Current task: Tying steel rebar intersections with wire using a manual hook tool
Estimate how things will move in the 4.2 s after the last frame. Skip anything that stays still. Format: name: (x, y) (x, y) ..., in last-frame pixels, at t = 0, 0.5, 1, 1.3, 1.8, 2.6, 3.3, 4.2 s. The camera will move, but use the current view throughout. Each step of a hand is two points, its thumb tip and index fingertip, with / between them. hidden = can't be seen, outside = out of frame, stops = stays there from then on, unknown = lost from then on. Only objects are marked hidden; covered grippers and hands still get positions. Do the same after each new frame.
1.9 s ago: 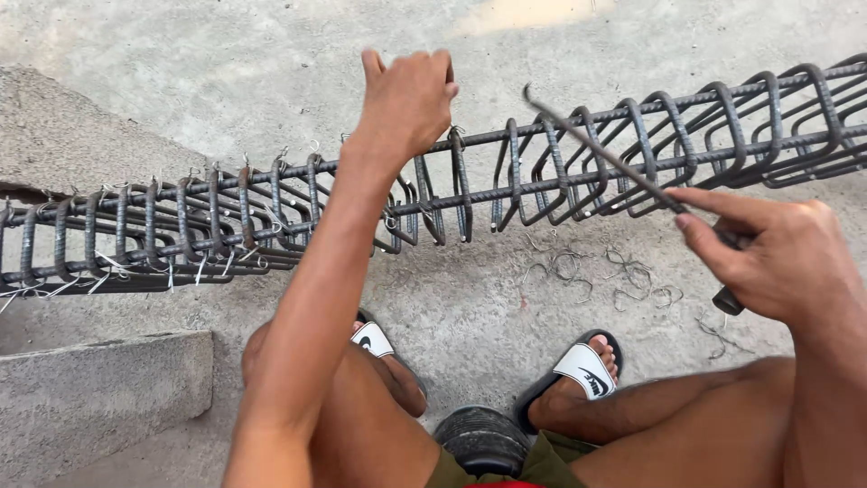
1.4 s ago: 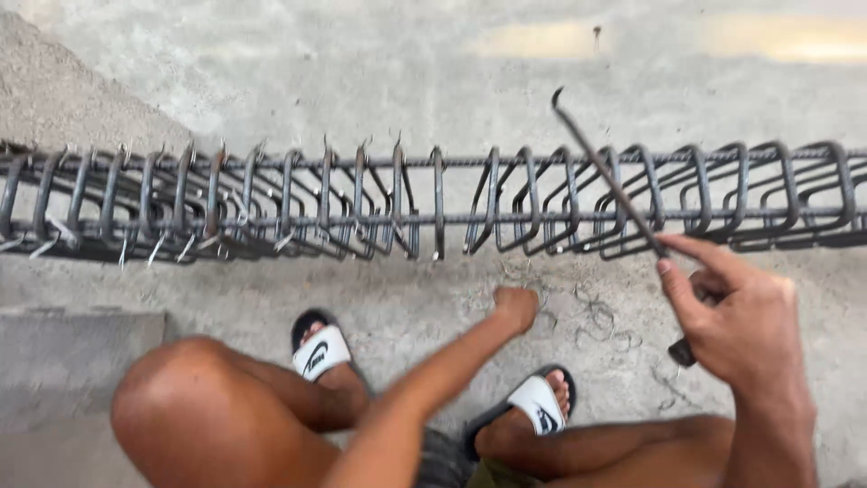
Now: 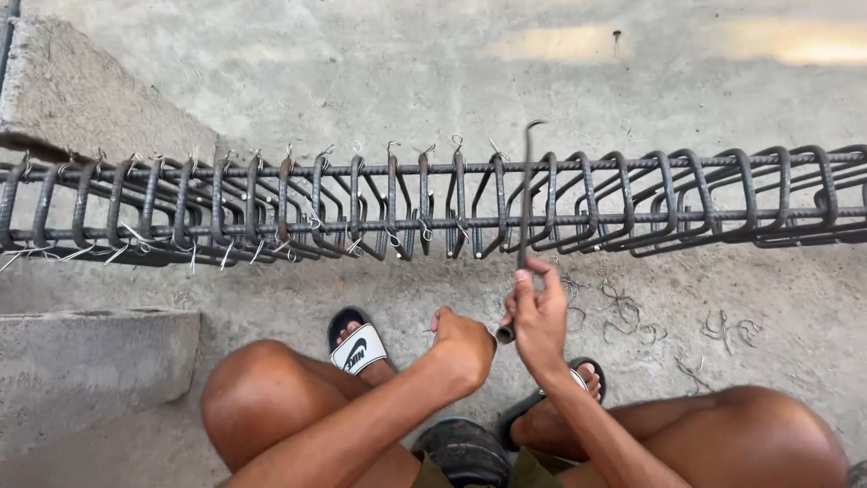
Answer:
steel rebar tying hook: (524, 224) (514, 215) (505, 216) (504, 216) (513, 214) (502, 220) (609, 167) (611, 160)
short piece of tie wire: hidden (439, 343) (439, 343) (439, 344) (439, 341) (439, 343) hidden (549, 213)
left hand: (462, 355)/(465, 361) (463, 380)/(463, 378) (464, 381)/(467, 378) (461, 385)/(464, 380) (462, 382)/(465, 376) (462, 382)/(465, 379) (454, 251)/(473, 252) (534, 221)/(550, 218)
right hand: (522, 272)/(521, 258) (512, 270)/(513, 255) (514, 268)/(509, 256) (515, 267)/(510, 256) (517, 268)/(516, 254) (507, 273)/(506, 259) (612, 212)/(613, 197) (556, 218)/(540, 203)

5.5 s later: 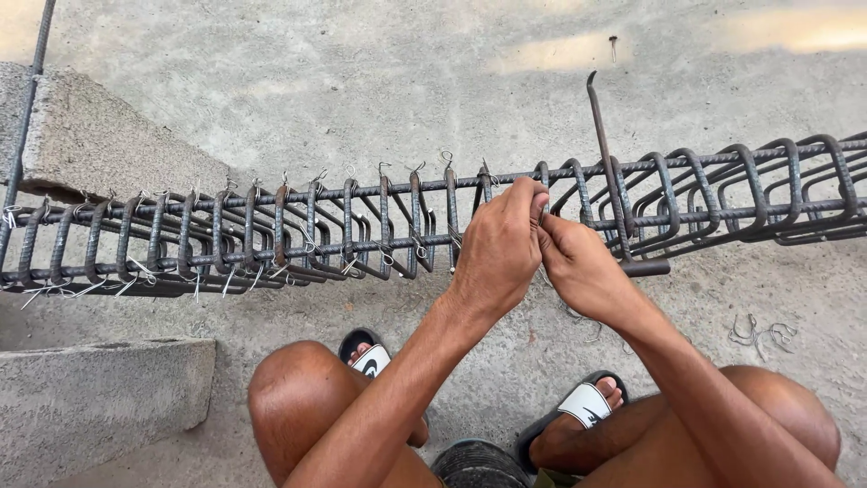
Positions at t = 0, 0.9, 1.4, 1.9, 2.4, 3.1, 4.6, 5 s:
short piece of tie wire: (545, 211) (528, 214) (518, 219) (525, 220) (533, 220) (532, 253) (526, 263) (534, 246)
left hand: (543, 198)/(545, 198) (536, 188)/(544, 194) (524, 195)/(535, 210) (555, 205)/(558, 222) (548, 197)/(547, 205) (517, 259)/(510, 271) (521, 234)/(508, 276) (524, 215)/(506, 261)
right hand: (526, 228)/(527, 254) (532, 225)/(541, 237) (530, 239)/(543, 249) (547, 234)/(552, 229) (542, 231)/(550, 231) (546, 274)/(548, 281) (538, 272)/(559, 282) (543, 251)/(572, 255)

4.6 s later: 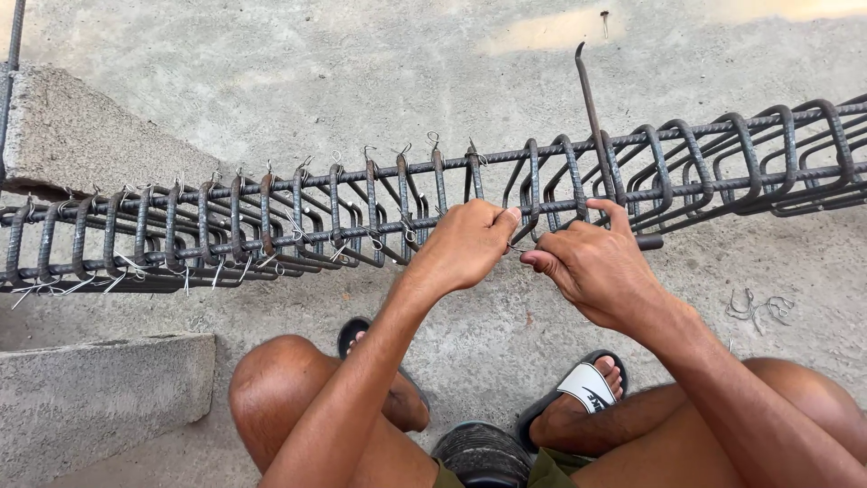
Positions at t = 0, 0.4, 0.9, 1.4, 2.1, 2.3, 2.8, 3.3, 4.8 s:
short piece of tie wire: (516, 248) (523, 230) (529, 214) (528, 222) (527, 222) (526, 213) (522, 203) (521, 197) (516, 171)
left hand: (509, 218)/(498, 261) (512, 199)/(495, 246) (512, 180)/(509, 232) (518, 189)/(511, 233) (523, 190)/(507, 234) (520, 181)/(510, 226) (504, 170)/(507, 216) (488, 159)/(511, 201) (489, 136)/(504, 180)
right hand: (528, 256)/(550, 265) (532, 235)/(562, 238) (539, 217)/(571, 222) (534, 233)/(555, 222) (532, 228)/(550, 241) (536, 210)/(550, 224) (531, 200)/(539, 216) (513, 183)/(538, 211) (547, 189)/(547, 203)

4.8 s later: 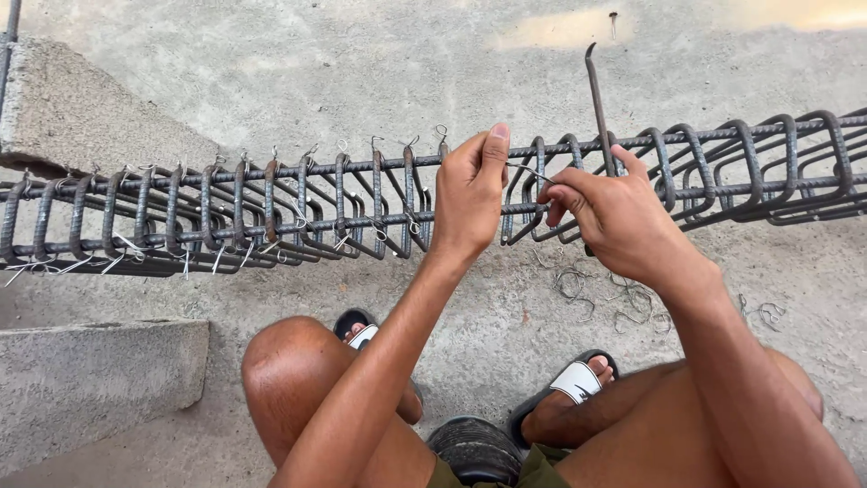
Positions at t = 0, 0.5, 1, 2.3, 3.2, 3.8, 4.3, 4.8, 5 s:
short piece of tie wire: (523, 168) (520, 170) (517, 171) (515, 151) (525, 156) (515, 164) (511, 174) (518, 161) (519, 163)
left hand: (498, 132)/(510, 177) (491, 132)/(529, 166) (473, 123)/(508, 158) (501, 122)/(508, 144) (504, 126)/(528, 143) (483, 132)/(515, 153) (483, 132)/(506, 155) (484, 119)/(509, 137) (487, 118)/(512, 137)
right hand: (553, 187)/(551, 201) (546, 190)/(538, 214) (545, 192)/(546, 202) (550, 176)/(539, 176) (553, 179)/(540, 189) (531, 201)/(534, 195) (531, 212)/(529, 197) (540, 202)/(539, 181) (540, 200)/(543, 180)

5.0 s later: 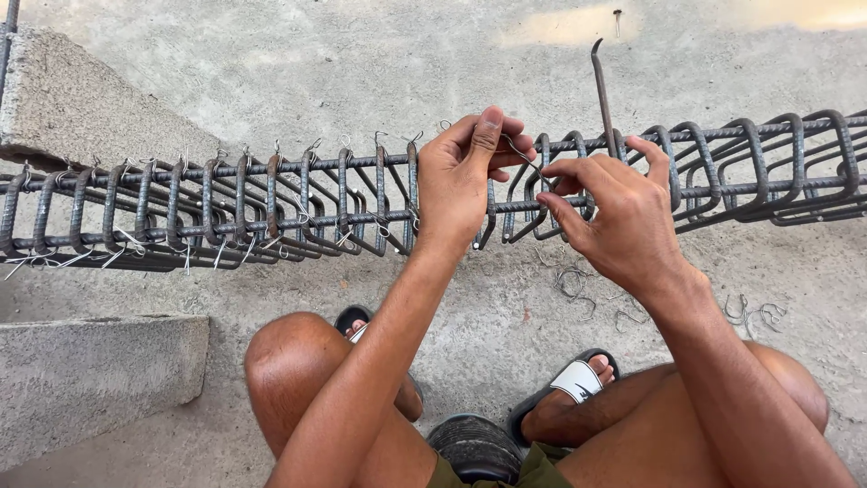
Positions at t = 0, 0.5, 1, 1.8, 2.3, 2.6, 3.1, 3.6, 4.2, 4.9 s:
short piece of tie wire: (523, 157) (527, 153) (529, 148) (524, 151) (522, 151) (521, 153) (517, 169) (533, 156) (510, 184) (455, 163)
left hand: (492, 111)/(516, 131) (505, 117)/(520, 129) (525, 132)/(523, 122) (522, 132)/(515, 135) (523, 133)/(511, 140) (523, 132)/(510, 141) (516, 131)/(505, 145) (531, 130)/(521, 144) (515, 167)/(487, 181) (469, 170)/(444, 189)
right hand: (544, 195)/(547, 175) (554, 182)/(556, 171) (553, 180)/(557, 171) (552, 186)/(553, 178) (547, 188)/(548, 182) (547, 189)/(543, 184) (531, 217)/(520, 207) (558, 195)/(559, 189) (559, 240)/(549, 228) (594, 211)/(620, 186)

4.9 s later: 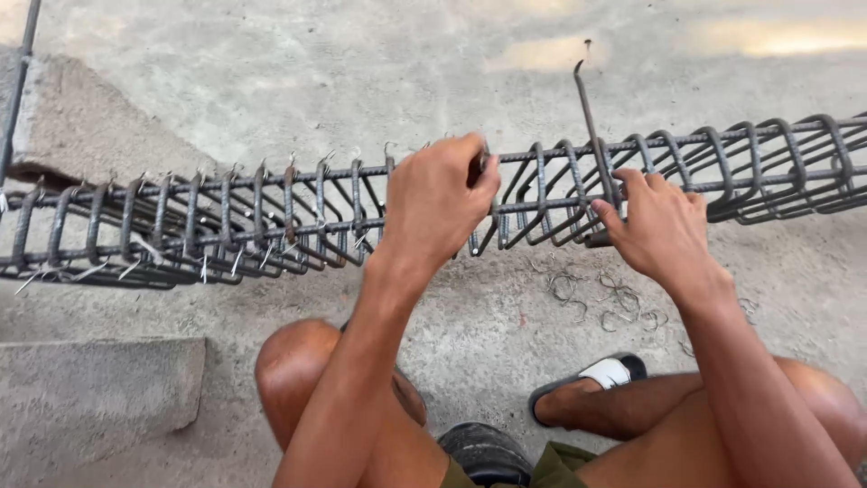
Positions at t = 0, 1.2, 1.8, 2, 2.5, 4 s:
steel rebar tying hook: (597, 150) (609, 127) (758, 131) (680, 150) (545, 198) (496, 209)
short piece of tie wire: (484, 156) hidden (520, 269) (508, 232) (478, 143) (491, 116)
left hand: (497, 162)/(473, 181) (485, 238)/(459, 242) (518, 264)/(495, 262) (498, 200)/(479, 217) (465, 172)/(457, 174) (476, 151)/(474, 159)
right hand: (599, 203)/(619, 180) (608, 191)/(615, 141) (708, 179)/(718, 152) (647, 213)/(645, 189) (547, 254)/(544, 237) (497, 263)/(493, 248)

